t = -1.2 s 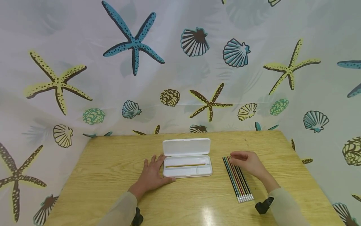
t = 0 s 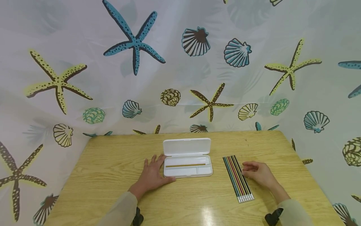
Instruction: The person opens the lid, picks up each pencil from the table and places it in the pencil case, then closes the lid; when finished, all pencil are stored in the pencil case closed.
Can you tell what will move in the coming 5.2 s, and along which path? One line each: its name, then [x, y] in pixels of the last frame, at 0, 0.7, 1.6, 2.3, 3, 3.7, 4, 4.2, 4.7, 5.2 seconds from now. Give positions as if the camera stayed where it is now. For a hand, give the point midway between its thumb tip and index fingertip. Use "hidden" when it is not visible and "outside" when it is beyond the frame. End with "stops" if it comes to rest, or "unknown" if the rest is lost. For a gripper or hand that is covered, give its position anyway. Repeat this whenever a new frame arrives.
black pencil: [244, 178] [244, 174] [247, 172] [247, 168] [233, 163] [216, 159] [207, 158] [203, 156] [194, 157] [187, 160]
right hand: [227, 163] [227, 162] [229, 162] [228, 158] [215, 153] [200, 152] [193, 151] [188, 151] [179, 151] [174, 155]

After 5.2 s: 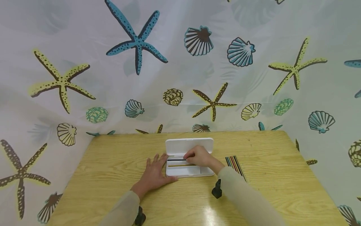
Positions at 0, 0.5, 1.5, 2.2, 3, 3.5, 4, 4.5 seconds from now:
yellow pencil: [245, 179] [245, 179] [245, 179] [245, 179] [245, 179] [246, 177] [248, 175] [251, 168]
right hand: [176, 155] [175, 156] [200, 152] [224, 157] [227, 159] [227, 160] [227, 160] [230, 157]

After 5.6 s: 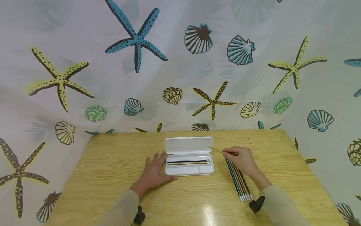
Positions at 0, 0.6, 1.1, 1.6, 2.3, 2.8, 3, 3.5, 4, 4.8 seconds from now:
yellow pencil: [230, 155] [210, 154] [197, 155] [193, 158] [189, 159] [190, 160] [189, 160] stops
right hand: [209, 148] [191, 149] [180, 151] [175, 153] [172, 154] [172, 155] [172, 155] [175, 153] [193, 148] [219, 148]

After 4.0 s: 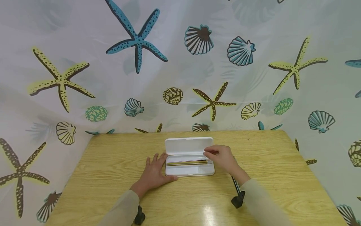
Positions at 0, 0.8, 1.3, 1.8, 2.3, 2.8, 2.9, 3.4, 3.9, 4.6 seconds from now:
dark green pencil: [242, 176] [242, 176] [242, 176] [242, 176] [244, 179] [248, 175] [249, 175] [250, 169] [244, 163] [225, 159]
right hand: [193, 148] [220, 148] [225, 154] [225, 157] [225, 159] [225, 160] [225, 159] [226, 155] [220, 152] [204, 151]

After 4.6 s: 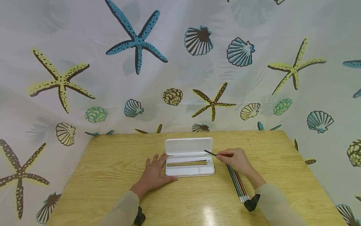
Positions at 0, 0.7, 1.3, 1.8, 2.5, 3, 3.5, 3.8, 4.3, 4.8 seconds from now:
dark green pencil: [225, 159] [207, 159] [195, 160] [191, 160] stops
right hand: [204, 152] [187, 154] [176, 155] [173, 155] [171, 156] [173, 153] [182, 151] [190, 150] [204, 151] [213, 154]

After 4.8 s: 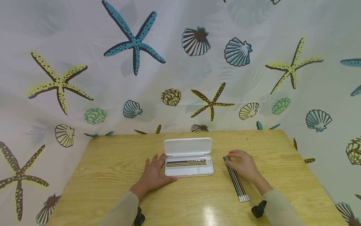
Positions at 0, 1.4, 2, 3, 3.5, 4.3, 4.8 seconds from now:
light orange pencil: [240, 180] [240, 177] [244, 173] [231, 157] [215, 156] [196, 157] [190, 157]
right hand: [212, 154] [221, 160] [224, 158] [212, 151] [200, 152] [182, 153] [176, 154]

